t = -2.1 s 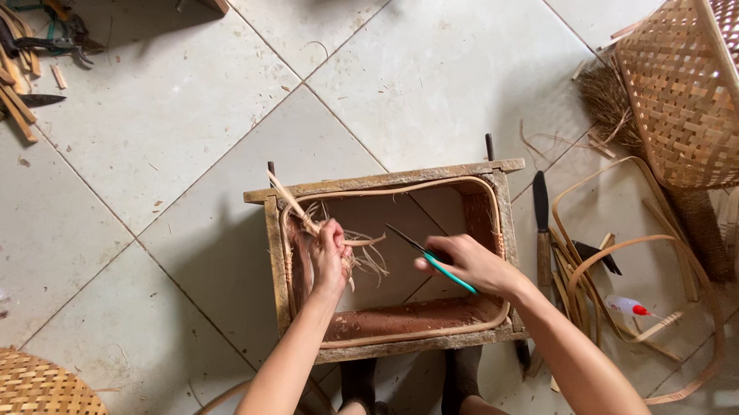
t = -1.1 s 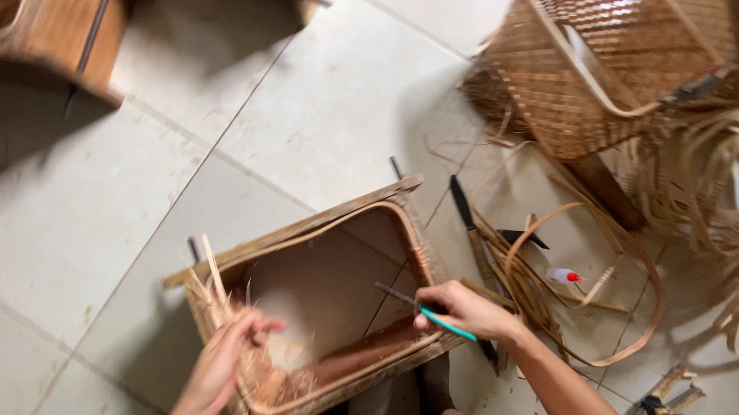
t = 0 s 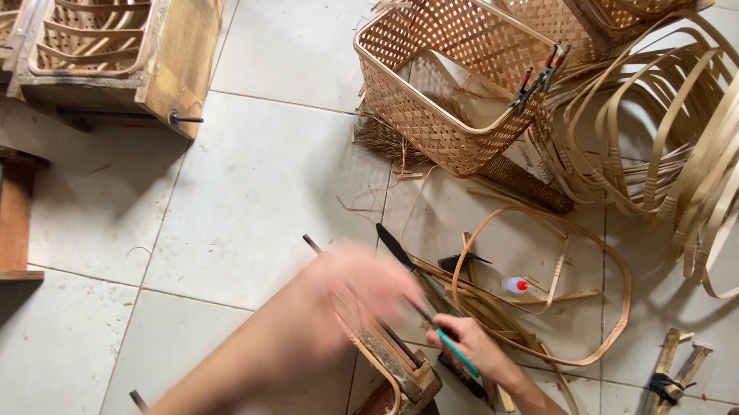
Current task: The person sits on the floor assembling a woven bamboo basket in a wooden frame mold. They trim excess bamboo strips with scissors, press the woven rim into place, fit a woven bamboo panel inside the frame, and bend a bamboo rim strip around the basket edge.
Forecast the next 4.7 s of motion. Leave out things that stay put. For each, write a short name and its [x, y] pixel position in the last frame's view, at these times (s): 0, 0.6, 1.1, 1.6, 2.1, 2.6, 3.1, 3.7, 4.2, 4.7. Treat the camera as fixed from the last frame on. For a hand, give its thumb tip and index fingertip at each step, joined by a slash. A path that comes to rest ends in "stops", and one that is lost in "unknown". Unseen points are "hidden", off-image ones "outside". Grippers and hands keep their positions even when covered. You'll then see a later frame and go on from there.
teal-handled scissors: [445, 338] [448, 338] [449, 364] stops
wooden frame mold: [346, 363] [346, 363] [346, 363] [346, 363] [346, 363] [302, 394] [319, 393] [268, 384] [252, 396] [235, 401]
right hand: [425, 344]/[431, 340] [447, 341]/[452, 321] outside outside [372, 409]/[356, 399] [342, 271]/[329, 247] [390, 306]/[386, 284] [411, 239]/[407, 234] [382, 308]/[374, 296] [496, 327]/[499, 309]

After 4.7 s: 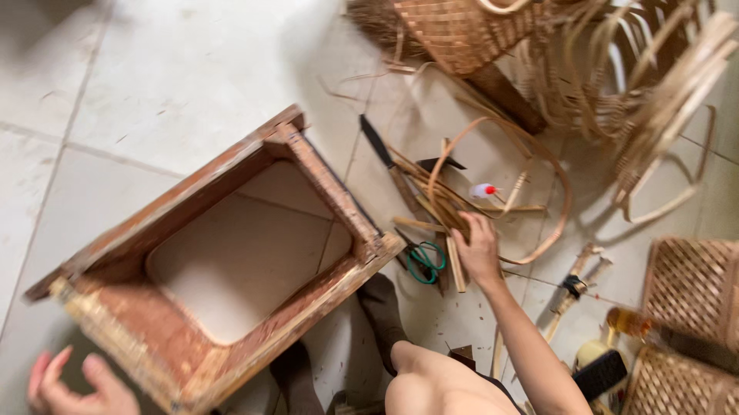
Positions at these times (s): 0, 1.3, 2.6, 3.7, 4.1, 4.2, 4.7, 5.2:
bamboo rim hoop: [499, 191] [194, 114] [255, 197] [241, 213] [243, 227] [244, 226] [239, 200] [234, 195]
left hand: [91, 345]/[81, 345] [111, 346]/[116, 317] [237, 311]/[222, 315] [252, 335]/[219, 326] [252, 342]/[218, 335] [255, 340]/[221, 332] [236, 313]/[215, 307] [210, 314]/[201, 307]
right hand: [452, 230]/[458, 215] [338, 278]/[304, 258] [302, 261]/[295, 264] [348, 196]/[352, 155] [362, 211]/[350, 172] [362, 211]/[349, 173] [363, 220]/[347, 205] [358, 216]/[354, 203]

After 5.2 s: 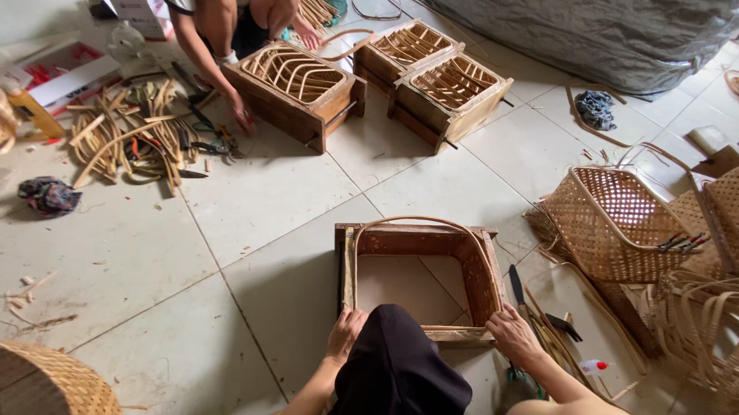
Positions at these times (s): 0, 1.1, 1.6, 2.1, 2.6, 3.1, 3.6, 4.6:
bamboo rim hoop: [425, 274] [412, 307] [411, 308] [413, 311] [417, 307] [421, 308] [413, 308] [403, 319]
left hand: [373, 327]/[369, 320] [373, 388]/[362, 368] [369, 400]/[356, 375] [347, 332]/[342, 324] [350, 284]/[332, 283] [353, 284]/[332, 281] [404, 264]/[404, 257] [415, 285]/[403, 276]
right hand: [490, 340]/[490, 330] [489, 302]/[481, 297] [405, 259]/[393, 246] [414, 266]/[399, 252] [422, 272]/[403, 258] [423, 277]/[403, 265] [420, 274]/[411, 259] [482, 285]/[478, 253]

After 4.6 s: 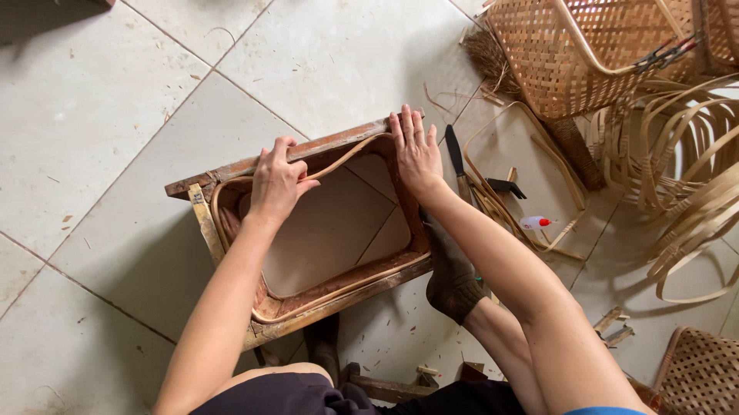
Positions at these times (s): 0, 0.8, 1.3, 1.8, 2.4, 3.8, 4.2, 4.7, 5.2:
wooden frame mold: [314, 228] [314, 228] [314, 228] [314, 228] [314, 228] [314, 228] [314, 228] [314, 228] [325, 242]
bamboo rim hoop: [318, 228] [316, 227] [318, 227] [324, 217] [326, 216] [324, 210] [329, 209] [328, 220] [305, 204]
left hand: [320, 184]/[302, 178] [318, 177]/[305, 172] [316, 180]/[298, 159] [336, 177]/[308, 146] [342, 165]/[314, 143] [222, 196]/[218, 191] [222, 195]/[222, 188] [216, 200]/[215, 198] [210, 295]/[204, 281]
right hand: [408, 152]/[397, 111] [429, 208]/[429, 175] [437, 270]/[421, 246] [346, 308]/[343, 291] [336, 298]/[334, 284] [302, 175]/[305, 170] [292, 181]/[284, 140] [285, 186]/[294, 160] [427, 182]/[423, 173]

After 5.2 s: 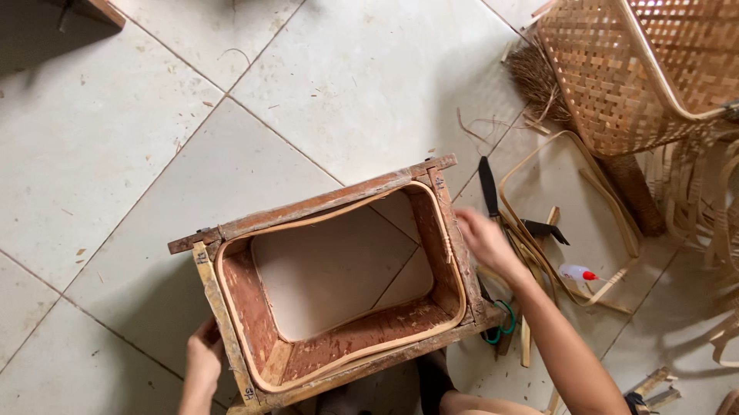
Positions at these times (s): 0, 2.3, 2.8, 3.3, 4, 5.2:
wooden frame mold: [341, 286] [327, 271] stops
left hand: [223, 325]/[218, 307] outside outside outside [172, 353]/[226, 288] [304, 255]/[296, 237]
right hand: [456, 221]/[453, 209] [480, 231]/[460, 228] unknown

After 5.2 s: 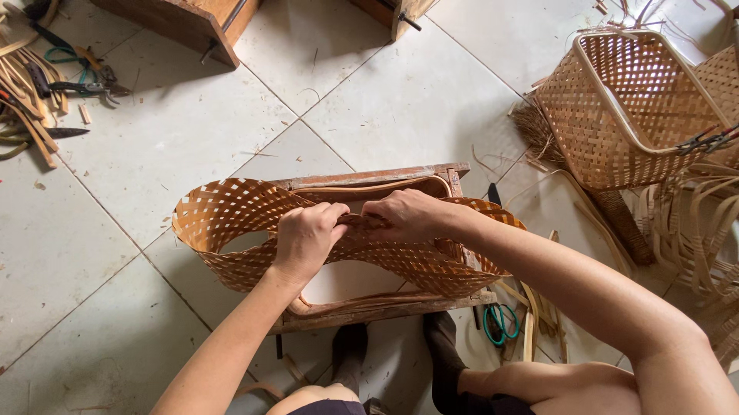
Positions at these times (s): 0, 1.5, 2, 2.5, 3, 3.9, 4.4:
woven bamboo panel loop: [346, 236] [373, 254] [372, 255] [368, 260] [370, 253] [366, 242] [364, 254]
left hand: [347, 229]/[344, 211] [255, 272]/[261, 237] [285, 249]/[283, 244] [308, 237]/[286, 245] [348, 267]/[347, 239] [349, 247]/[351, 239] [361, 257]/[359, 250]
right hand: [370, 238]/[370, 221] [401, 252]/[389, 236] [382, 255]/[382, 252] [365, 265]/[365, 255] [367, 262]/[365, 251] [443, 260]/[445, 231] [449, 266]/[443, 241]

